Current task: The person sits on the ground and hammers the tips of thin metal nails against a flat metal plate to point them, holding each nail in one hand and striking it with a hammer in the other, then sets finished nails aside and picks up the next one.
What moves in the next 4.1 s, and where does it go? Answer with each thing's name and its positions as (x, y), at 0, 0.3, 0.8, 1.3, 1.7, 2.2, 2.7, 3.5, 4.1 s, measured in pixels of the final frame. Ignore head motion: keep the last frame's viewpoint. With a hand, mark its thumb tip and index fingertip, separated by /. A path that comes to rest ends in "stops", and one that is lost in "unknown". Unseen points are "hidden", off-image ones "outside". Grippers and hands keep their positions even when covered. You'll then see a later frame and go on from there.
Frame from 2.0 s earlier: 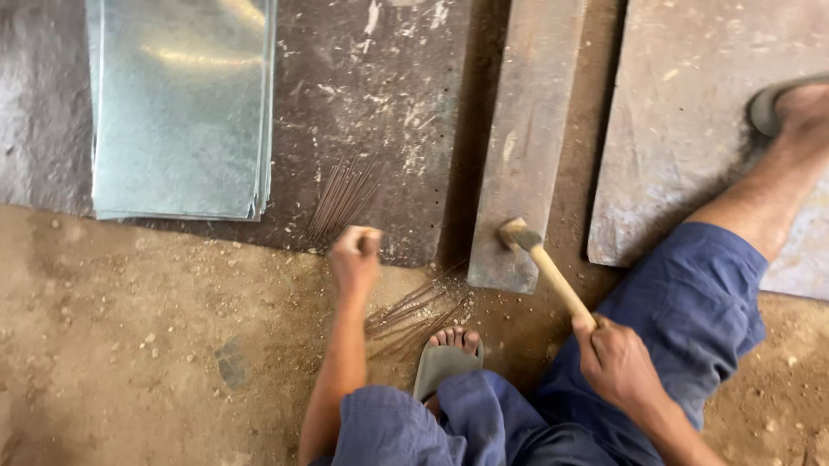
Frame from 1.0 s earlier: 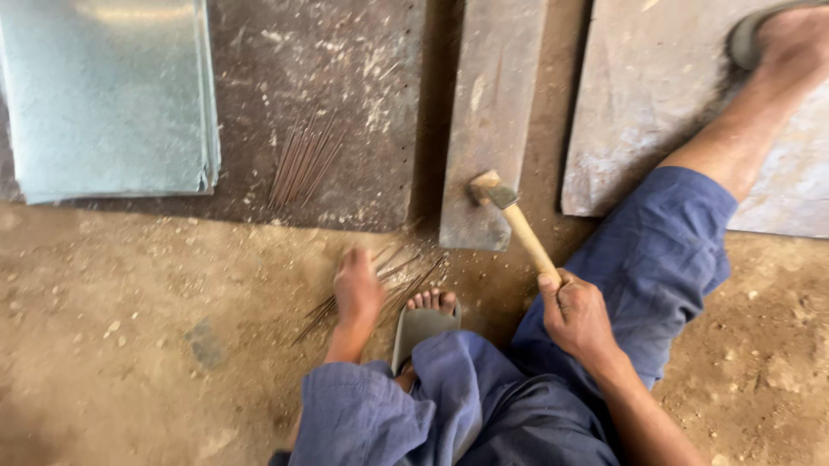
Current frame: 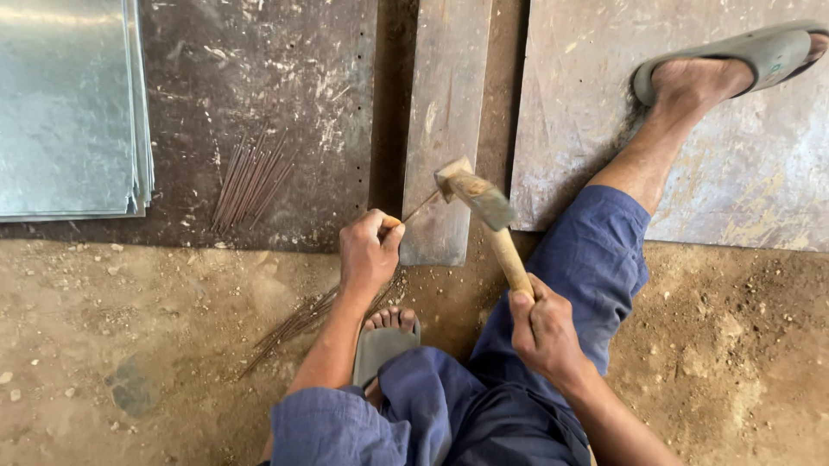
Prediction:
wooden-handled hammer: (500, 241) (496, 243) (464, 231) (467, 260) (496, 219) (513, 229) (495, 216) (503, 232) (508, 229)
right hand: (513, 283)/(514, 301) (512, 283)/(514, 303) (497, 284)/(509, 305) (500, 291)/(507, 304) (524, 270)/(534, 295) (529, 270)/(534, 292) (524, 270)/(528, 294) stops

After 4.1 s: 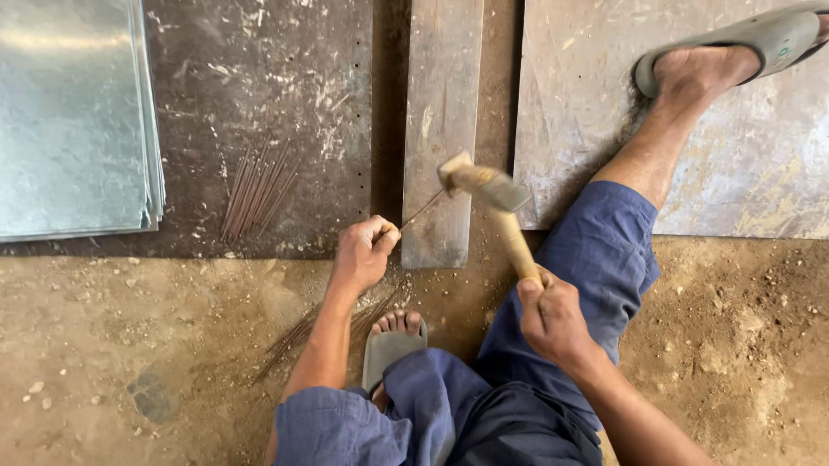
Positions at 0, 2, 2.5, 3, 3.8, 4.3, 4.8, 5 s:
wooden-handled hammer: (508, 229) (476, 242) (470, 226) (464, 210) (494, 220) (480, 216) (490, 258) (486, 215)
thin rusty metal nail: (420, 212) hidden (435, 199) (429, 200) (421, 203) (420, 204) (414, 213) (419, 206)
left hand: (395, 233)/(393, 236) (411, 223)/(417, 218) (433, 243)/(439, 237) (436, 280)/(437, 272) (405, 230)/(397, 228) (403, 230)/(400, 229) stops
right hand: (521, 267)/(530, 297) (476, 214)/(472, 247) unknown

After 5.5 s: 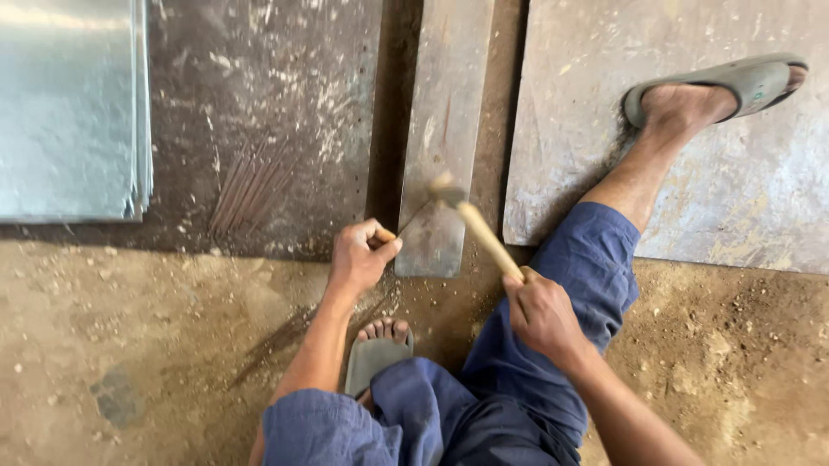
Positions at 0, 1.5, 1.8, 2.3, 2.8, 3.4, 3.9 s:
wooden-handled hammer: (482, 233) (464, 262) (485, 243) (501, 218) (482, 235) (495, 246) (487, 218)
right hand: (513, 278)/(519, 298) (498, 302)/(507, 318) (511, 286)/(519, 306) (520, 275)/(522, 301) (510, 278)/(516, 304) (511, 281)/(511, 299) (510, 275)/(521, 301)

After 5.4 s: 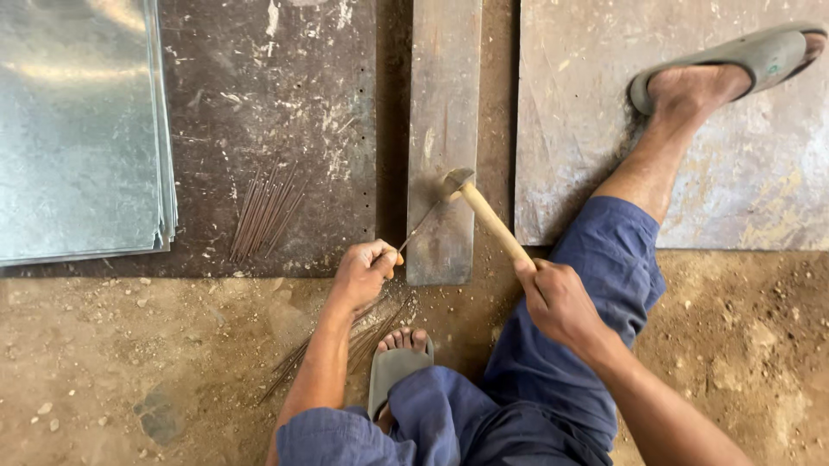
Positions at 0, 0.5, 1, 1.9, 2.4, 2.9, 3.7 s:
wooden-handled hammer: (490, 221) (482, 226) (490, 255) (487, 234) hidden hidden (484, 213)
thin rusty metal nail: (418, 227) (409, 233) (234, 222) hidden hidden hidden hidden
thin rusty metal nail: hidden hidden hidden hidden (439, 193) (432, 201) (422, 213)
left hand: (394, 257)/(398, 264) (387, 247)/(393, 254) (249, 254)/(238, 248) (318, 260)/(320, 248) (434, 214)/(434, 206) (410, 235)/(398, 234) (409, 239)/(402, 239)
right hand: (517, 268)/(531, 298) (514, 272)/(523, 288) (505, 299)/(519, 327) (492, 273)/(494, 283) unknown

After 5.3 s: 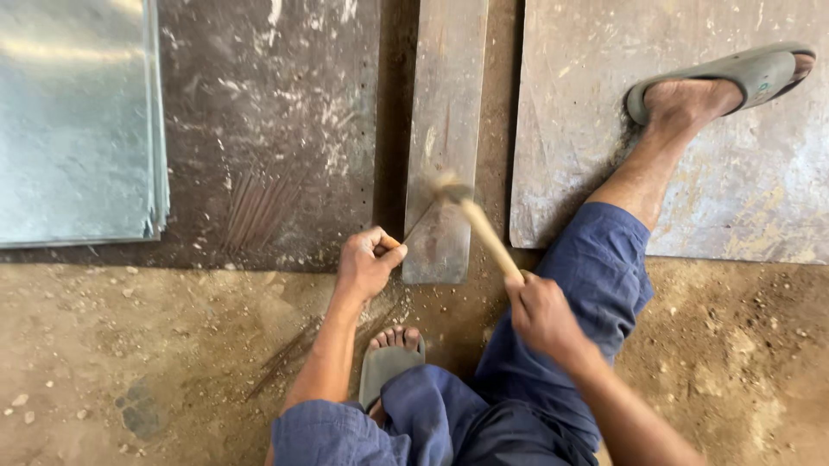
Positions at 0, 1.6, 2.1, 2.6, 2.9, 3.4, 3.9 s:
wooden-handled hammer: (483, 230) hidden hidden (495, 204) (482, 230) (482, 235) (502, 230)

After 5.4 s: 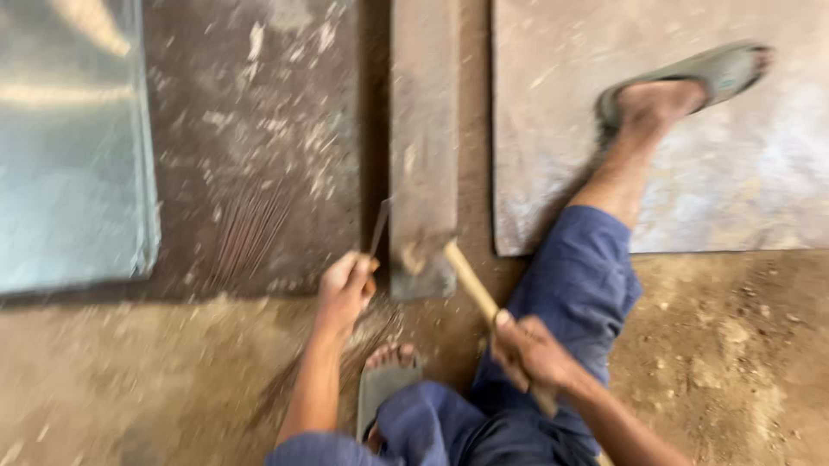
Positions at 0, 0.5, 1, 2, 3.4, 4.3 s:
wooden-handled hammer: (474, 287) (493, 312) (488, 309) (465, 241) (472, 228) (461, 246)
thin rusty metal nail: (378, 229) hidden hidden (406, 232) (408, 237) (406, 247)
right hand: (499, 312)/(504, 355) (452, 303)/(443, 291) (486, 310)/(487, 303) (486, 284)/(486, 291) (495, 273)/(506, 307) (488, 290)/(506, 316)

